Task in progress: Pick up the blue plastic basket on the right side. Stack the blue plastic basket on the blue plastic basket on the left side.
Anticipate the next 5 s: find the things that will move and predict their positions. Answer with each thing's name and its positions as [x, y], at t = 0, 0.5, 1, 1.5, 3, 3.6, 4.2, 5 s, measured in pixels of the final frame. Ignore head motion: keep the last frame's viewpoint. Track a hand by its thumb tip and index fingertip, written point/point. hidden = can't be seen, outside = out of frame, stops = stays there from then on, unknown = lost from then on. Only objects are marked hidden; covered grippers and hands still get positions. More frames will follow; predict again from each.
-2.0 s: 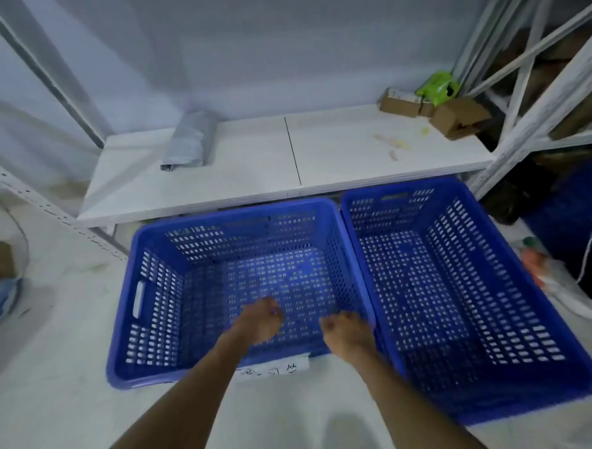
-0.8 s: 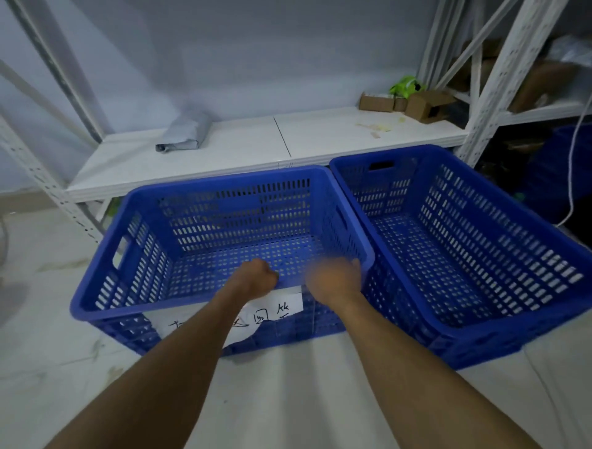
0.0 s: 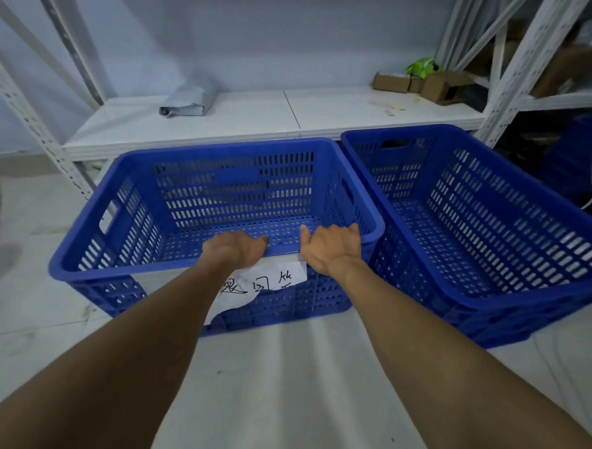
blue plastic basket: [458, 227] [458, 227] [453, 233] [462, 237] [445, 233] [441, 233] [445, 234] [475, 181]
left hand: [264, 234]/[239, 244] [280, 216]/[252, 245] [410, 204]/[375, 195] [415, 252]/[417, 219] [448, 233]/[402, 211] [425, 226]/[416, 227] [423, 221]/[424, 226] [462, 150]/[464, 150]
right hand: [305, 226]/[326, 259] [324, 225]/[342, 228] [413, 271]/[422, 244] [465, 287]/[463, 276] outside outside outside outside

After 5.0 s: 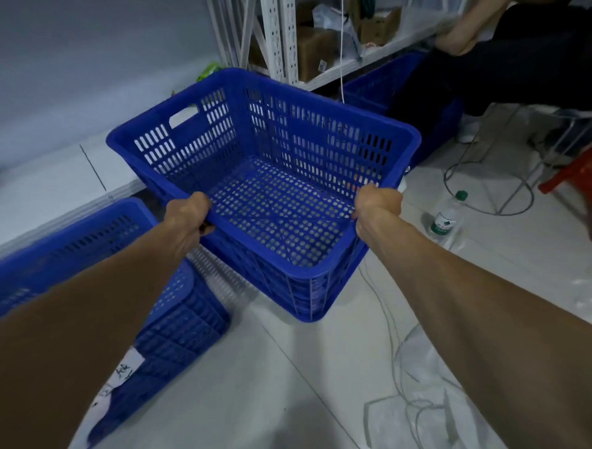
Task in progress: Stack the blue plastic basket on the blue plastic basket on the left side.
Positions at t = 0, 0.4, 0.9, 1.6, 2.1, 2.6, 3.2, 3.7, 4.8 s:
blue plastic basket: [270, 185] [243, 142] [233, 29] outside outside outside outside outside outside
left hand: [207, 205]/[205, 207] [170, 172]/[166, 176] [133, 81]/[131, 90] outside outside outside outside outside outside
right hand: [372, 185]/[373, 194] [371, 139]/[378, 157] [410, 35]/[405, 61] outside/[291, 3] [126, 41]/[133, 69] [17, 67]/[13, 79] [18, 98]/[21, 114] [22, 114]/[46, 137] outside

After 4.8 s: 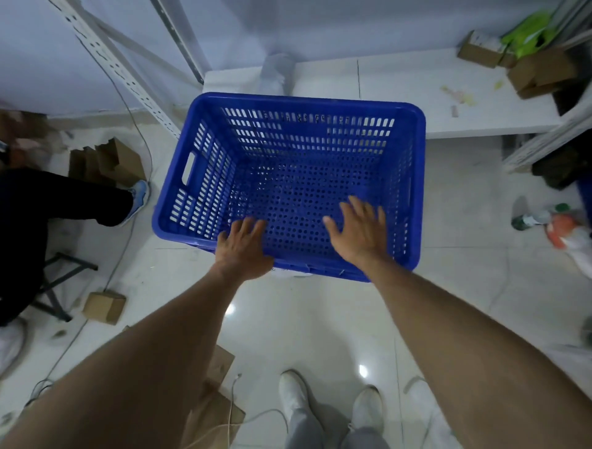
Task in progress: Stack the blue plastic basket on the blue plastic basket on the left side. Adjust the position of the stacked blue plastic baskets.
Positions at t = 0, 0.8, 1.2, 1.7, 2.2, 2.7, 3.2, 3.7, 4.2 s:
blue plastic basket: [294, 183] [287, 182] [288, 181] [293, 182] [295, 177] [290, 167] stops
blue plastic basket with paper label: [291, 271] [291, 271] [282, 267] [296, 267] [304, 263] [298, 254] [294, 250] stops
left hand: [271, 256]/[263, 221] [257, 251]/[261, 248] [257, 252]/[263, 251] [263, 250]/[273, 252] [269, 245]/[278, 247] [269, 233]/[275, 237] [263, 231]/[271, 234] [271, 229]/[269, 232] [266, 231]/[265, 235]
right hand: [328, 217]/[345, 203] [322, 263]/[313, 262] [324, 261]/[314, 261] [344, 254]/[331, 257] [348, 242]/[334, 244] [344, 233]/[330, 235] [341, 233]/[328, 233] [347, 235]/[330, 233] [351, 249]/[333, 241]

